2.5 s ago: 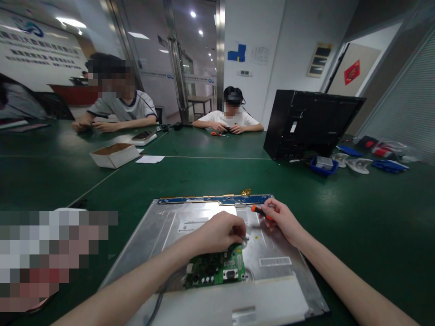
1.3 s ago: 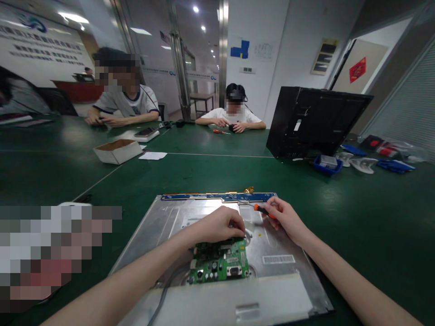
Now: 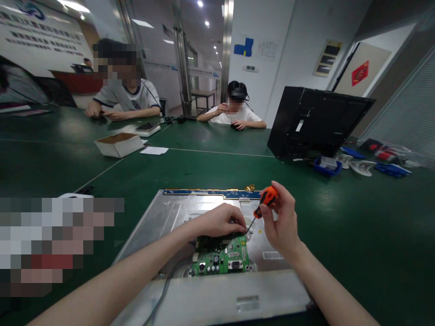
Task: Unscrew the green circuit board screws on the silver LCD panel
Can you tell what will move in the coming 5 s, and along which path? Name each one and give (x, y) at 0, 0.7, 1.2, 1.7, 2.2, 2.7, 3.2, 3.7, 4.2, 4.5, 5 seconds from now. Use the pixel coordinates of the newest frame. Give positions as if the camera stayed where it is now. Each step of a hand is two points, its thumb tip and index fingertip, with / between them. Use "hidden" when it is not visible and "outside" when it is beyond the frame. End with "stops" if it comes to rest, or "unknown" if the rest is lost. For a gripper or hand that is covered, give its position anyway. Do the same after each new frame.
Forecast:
orange and black screwdriver: (262, 206) (259, 206) (256, 208) (254, 205) stops
right hand: (263, 206)/(272, 183) (258, 207)/(265, 186) (256, 212)/(261, 190) (252, 212)/(258, 186) (250, 212)/(258, 185) (250, 209)/(257, 184) (251, 212)/(256, 183) (254, 212)/(256, 184) (254, 211)/(259, 182) stops

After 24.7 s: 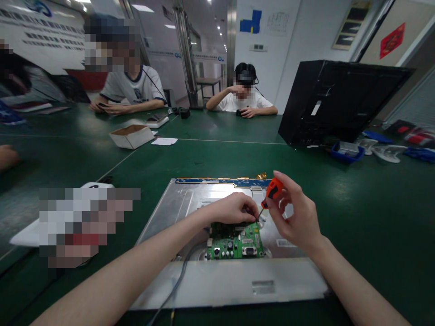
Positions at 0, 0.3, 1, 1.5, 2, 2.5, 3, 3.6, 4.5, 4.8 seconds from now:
right hand: (271, 202)/(273, 175) (267, 200)/(274, 178) (271, 203)/(271, 180) (273, 196)/(269, 181) (269, 202)/(285, 186) (276, 198)/(275, 179) (272, 200)/(277, 183) (269, 202)/(286, 184) (269, 201)/(276, 183) (274, 198)/(273, 178)

